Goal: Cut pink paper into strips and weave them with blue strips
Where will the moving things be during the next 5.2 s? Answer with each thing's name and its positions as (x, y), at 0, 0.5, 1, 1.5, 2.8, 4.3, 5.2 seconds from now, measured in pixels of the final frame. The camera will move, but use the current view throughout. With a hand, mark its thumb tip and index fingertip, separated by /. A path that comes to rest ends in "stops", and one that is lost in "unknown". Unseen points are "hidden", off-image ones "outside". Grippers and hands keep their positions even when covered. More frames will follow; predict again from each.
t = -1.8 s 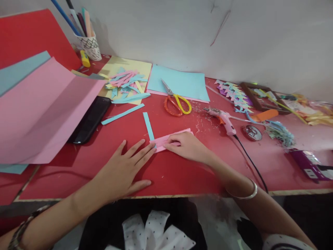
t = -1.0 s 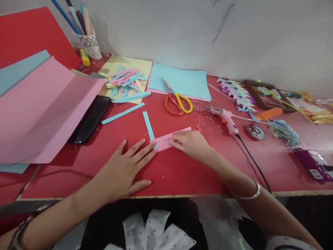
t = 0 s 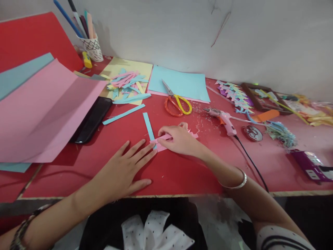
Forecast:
pink paper strips: (162, 143) (162, 144) (162, 145) (162, 144) (166, 143) (168, 142) (170, 142)
left hand: (154, 179)/(157, 152) (154, 179)/(157, 152) (153, 180)/(157, 153) (152, 180)/(156, 153) (149, 177)/(156, 154) (156, 153)/(155, 152) (157, 153)/(155, 153)
right hand: (159, 138)/(161, 140) (159, 137)/(163, 143) (159, 139)/(165, 143) (159, 138)/(166, 143) (175, 143)/(171, 139) (174, 149)/(174, 146) (181, 140)/(185, 146)

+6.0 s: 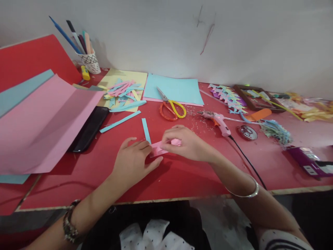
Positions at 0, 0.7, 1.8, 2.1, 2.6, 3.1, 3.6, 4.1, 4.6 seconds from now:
left hand: (158, 154)/(151, 155) (151, 147)/(150, 154) stops
right hand: (159, 146)/(165, 152) (172, 147)/(167, 142) (161, 148)/(159, 145) (161, 151)/(157, 147) (161, 151)/(160, 147) (162, 147)/(163, 148) (158, 153)/(159, 148) (164, 143)/(160, 147) (179, 145)/(172, 142)

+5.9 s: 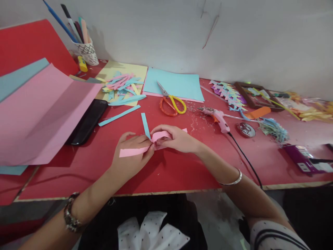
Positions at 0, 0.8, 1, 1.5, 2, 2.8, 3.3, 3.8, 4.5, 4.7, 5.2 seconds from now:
pink paper strips: (159, 138) (158, 141) (157, 143) (157, 143) (157, 147) stops
short blue paper strip: (146, 126) (146, 126) (146, 126) (146, 126) (146, 125) (146, 124) (153, 116) (152, 122) (153, 121) (153, 119) (153, 122)
right hand: (158, 143)/(152, 137) (162, 142)/(152, 132) (164, 139)/(158, 135) (166, 133)/(160, 129) (157, 136)/(150, 128) (164, 124)/(154, 121) (146, 132)/(139, 135) (156, 143)/(151, 137) (154, 142)/(150, 145) (153, 146)/(148, 147) (155, 140)/(153, 139)

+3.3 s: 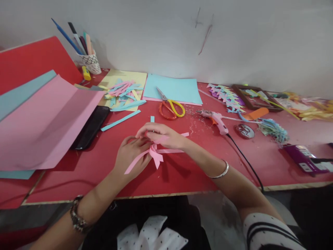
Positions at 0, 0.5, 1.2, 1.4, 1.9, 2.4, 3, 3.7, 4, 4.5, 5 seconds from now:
pink paper strips: (156, 152) (155, 151) (155, 150) (157, 152) (156, 151) (157, 155) (158, 150) (157, 145) (156, 144) (157, 144) (152, 145)
short blue paper strip: (152, 120) (152, 126) (153, 125) (153, 123) (152, 126) (165, 121) (162, 126) (162, 129) (161, 129) (162, 130) (157, 129)
right hand: (145, 136)/(139, 139) (155, 146)/(151, 140) (154, 145)/(150, 148) (153, 149)/(148, 150) (155, 143)/(153, 142) (150, 137)/(152, 137) (154, 138)/(152, 130) (157, 158)/(155, 150) (157, 156)/(155, 151) stops

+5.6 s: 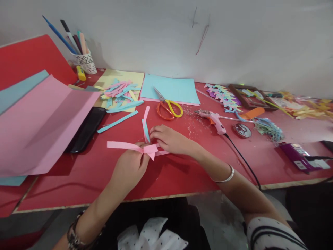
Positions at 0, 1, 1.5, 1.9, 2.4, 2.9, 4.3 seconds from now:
pink paper strips: (150, 150) (147, 150) (147, 149) (147, 150) (145, 152) (145, 151) (143, 149)
long blue paper strip: (118, 122) (112, 122) (120, 112) (170, 91) (168, 156) (163, 167) (167, 169)
right hand: (158, 141)/(150, 144) (131, 117)/(128, 118) (136, 115)/(137, 116) (162, 113)/(164, 112) (161, 145)/(159, 148) (161, 158)/(157, 163) (160, 161)/(157, 163)

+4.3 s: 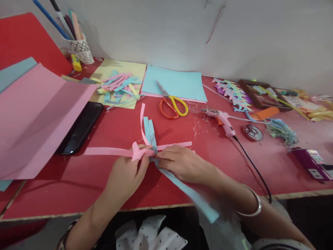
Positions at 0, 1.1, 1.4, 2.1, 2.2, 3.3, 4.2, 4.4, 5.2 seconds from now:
pink paper strips: (143, 152) (166, 146) (166, 148) (169, 151) (169, 151) (160, 150) (165, 150) (165, 150) (166, 147)
long blue paper strip: (169, 175) (160, 183) (160, 183) (160, 184) (160, 184) (160, 187) (161, 187) (160, 187) (157, 188)
left hand: (146, 153)/(152, 153) (152, 155)/(153, 150) (151, 157)/(153, 152) (150, 157)/(153, 149) (150, 157)/(153, 149) (146, 151)/(150, 155) (143, 160)/(151, 154) (145, 156)/(152, 153) (152, 155)/(152, 153)
right hand: (162, 166)/(158, 168) (163, 178)/(161, 170) (169, 165)/(166, 168) (176, 150)/(175, 154) (175, 149)/(173, 153) (161, 180)/(154, 167) (164, 172)/(160, 173) (165, 172)/(160, 172) (163, 175)/(160, 176)

